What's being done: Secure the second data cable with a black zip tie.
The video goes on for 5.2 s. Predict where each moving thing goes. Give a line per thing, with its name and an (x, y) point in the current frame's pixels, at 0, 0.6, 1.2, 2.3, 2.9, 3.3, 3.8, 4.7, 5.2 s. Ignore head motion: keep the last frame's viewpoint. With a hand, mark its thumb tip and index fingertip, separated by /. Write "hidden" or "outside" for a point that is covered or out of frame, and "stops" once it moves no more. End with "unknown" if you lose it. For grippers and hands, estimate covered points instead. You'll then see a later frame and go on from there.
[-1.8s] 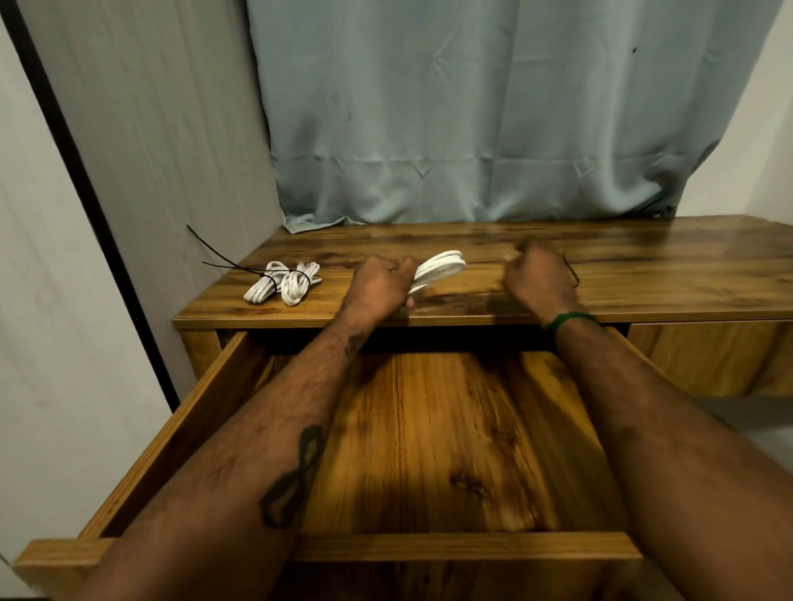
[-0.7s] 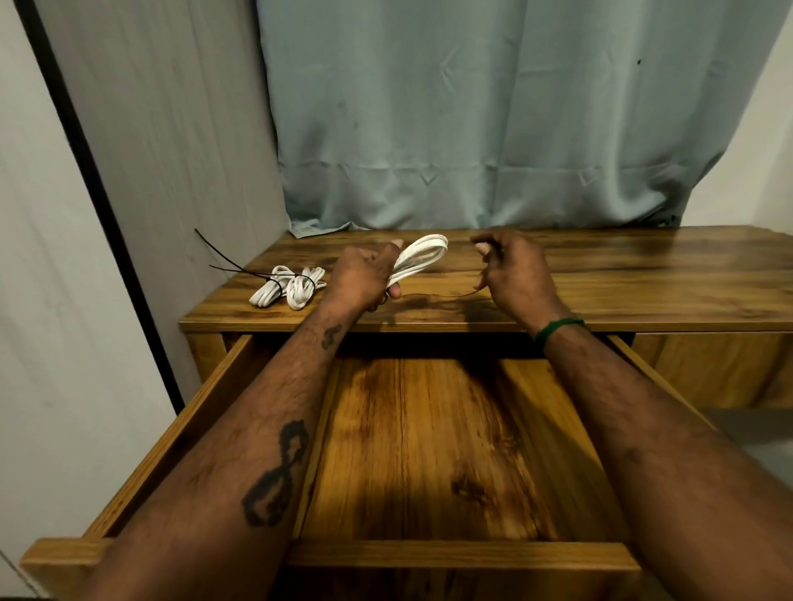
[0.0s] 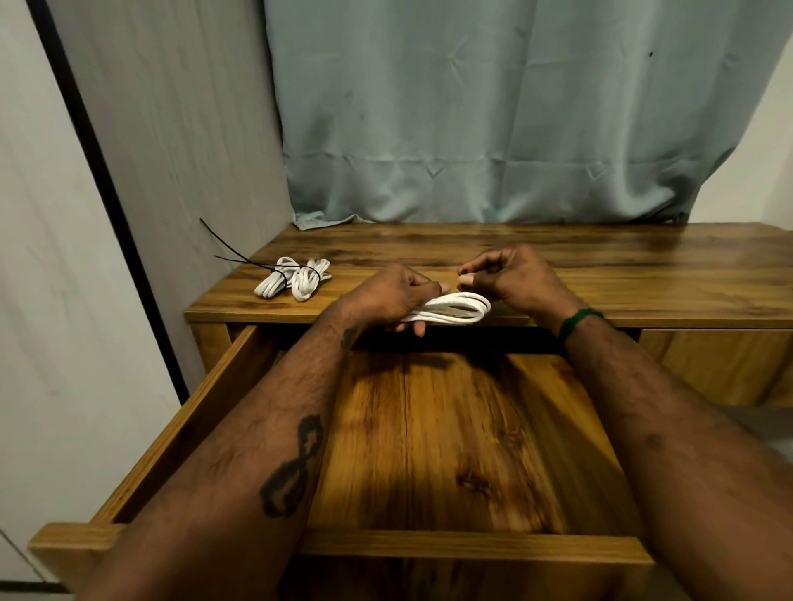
coiled white data cable: (440, 309) (419, 279) (393, 273) (422, 304) (429, 302) stops
black zip tie: (456, 275) (431, 319) (401, 315) (437, 288) (444, 288) (448, 287) stops
left hand: (448, 284)/(440, 314) (415, 258)/(422, 284) (382, 259)/(387, 283) (423, 278)/(420, 305) (430, 275)/(433, 298) (433, 277)/(431, 299) (430, 276)/(429, 296) (436, 274)/(434, 295) (436, 274)/(434, 293)
right hand: (463, 281)/(462, 276) (464, 251)/(456, 272) (396, 320)/(391, 324) (432, 275)/(424, 280) (437, 279)/(430, 281) (436, 278)/(433, 282) (439, 274)/(434, 279) stops

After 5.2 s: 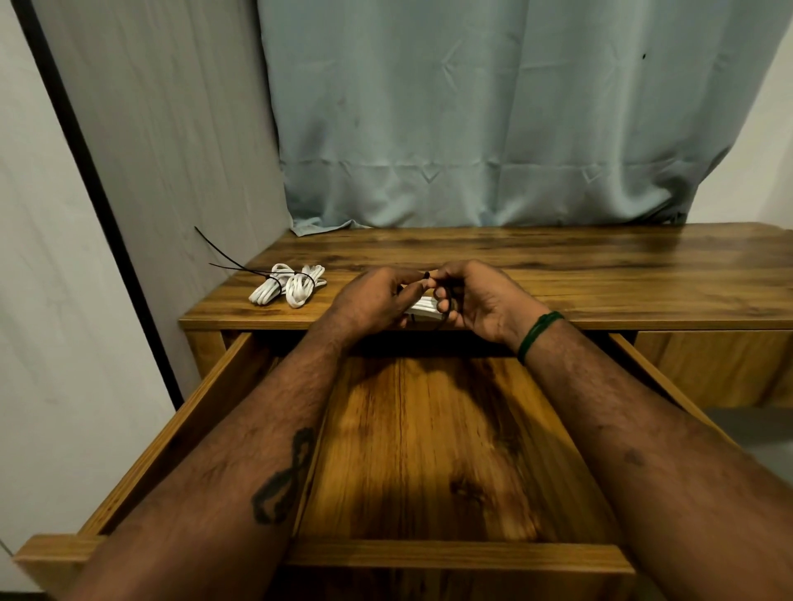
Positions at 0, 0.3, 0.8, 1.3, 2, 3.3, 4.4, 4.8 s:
coiled white data cable: (424, 306) (424, 307) (440, 328) (460, 333) (457, 332) (453, 323) (464, 360) (444, 297)
black zip tie: (444, 290) (440, 295) (452, 312) (473, 311) (461, 303) (458, 282) (472, 302) (440, 297)
left hand: (429, 279)/(427, 298) (427, 281)/(434, 290) (437, 297)/(436, 314) (462, 301)/(460, 317) (452, 302)/(449, 325) (452, 295)/(457, 306) (466, 338)/(442, 363) (443, 285)/(442, 303)
right hand: (433, 279)/(430, 283) (424, 276)/(428, 286) (442, 289)/(441, 290) (462, 271)/(461, 282) (454, 268)/(455, 286) (463, 267)/(462, 271) (477, 277)/(479, 279) (482, 240)/(486, 249)

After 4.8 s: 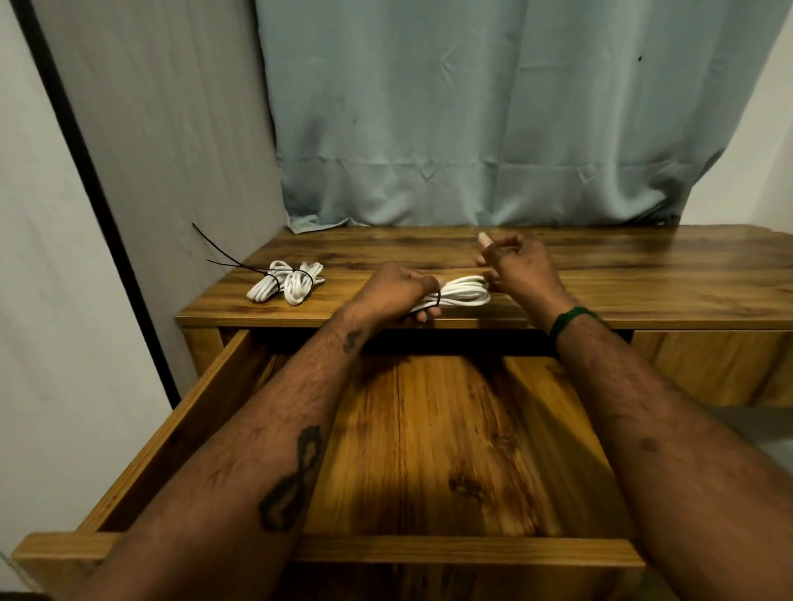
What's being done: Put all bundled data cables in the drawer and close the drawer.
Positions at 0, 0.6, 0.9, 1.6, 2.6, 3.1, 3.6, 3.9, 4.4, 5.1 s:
coiled white data cable: (444, 295) (371, 268) (330, 274) (312, 381) (306, 413) stops
black zip tie: (439, 295) (338, 238) (318, 246) (319, 313) (292, 394) (292, 394) (292, 394) (292, 394) (292, 394) hidden
white cable bundle with black tie: (268, 283) (268, 283) (268, 283) (268, 283) (268, 276) (371, 298) (453, 365) (493, 398) (495, 415) (481, 406)
white cable bundle with black tie: (301, 283) (301, 283) (301, 283) (301, 283) (296, 280) (445, 301) (569, 369) (567, 370) (569, 401) (560, 392)
wooden drawer: (404, 460) (404, 460) (404, 460) (404, 460) (404, 460) (404, 460) (404, 460) (404, 460) (404, 460) (435, 497)
left hand: (442, 283)/(441, 302) (370, 261)/(365, 270) (336, 280)/(330, 282) (319, 394)/(302, 380) (267, 293)/(265, 286) (372, 299)/(359, 303) (483, 409)/(473, 399) (512, 426)/(486, 418) (509, 396)/(475, 395) (399, 546)/(374, 561)
right hand: (481, 239)/(485, 248) (407, 307)/(418, 308) (404, 313)/(408, 311) (404, 323)/(411, 325) (287, 297)/(294, 272) (465, 321)/(454, 300) (569, 385)/(562, 360) (566, 387)/(559, 360) (581, 434)/(558, 400) (539, 555)/(549, 580)

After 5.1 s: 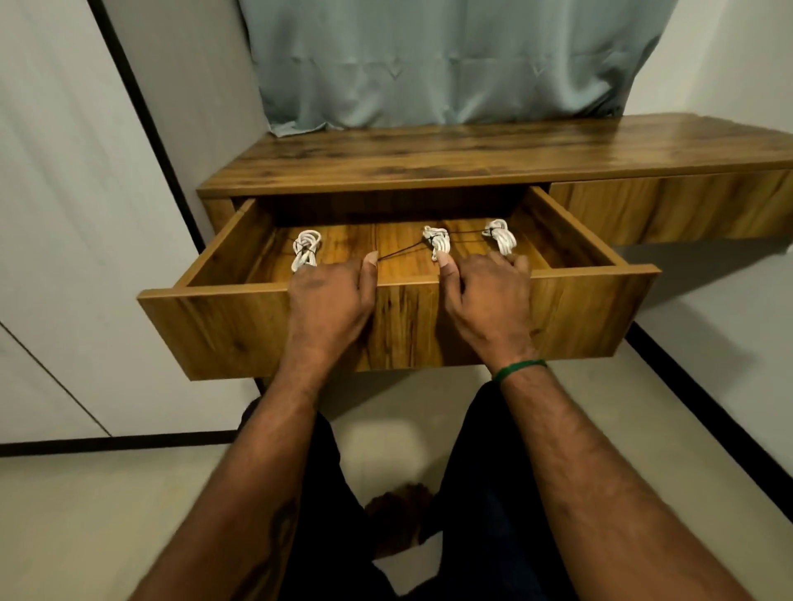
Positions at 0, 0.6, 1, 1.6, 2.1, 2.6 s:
wooden drawer: (399, 273) (393, 232) (391, 217) stops
left hand: (371, 256)/(360, 283) (368, 214)/(360, 225) (387, 203)/(356, 170) (387, 210)/(356, 177) (378, 192)/(361, 176) (382, 135)/(368, 144)
right hand: (447, 253)/(458, 283) (435, 215)/(440, 221) (416, 202)/(441, 167) (407, 207)/(441, 176) (423, 182)/(435, 172) (412, 137)/(420, 143)

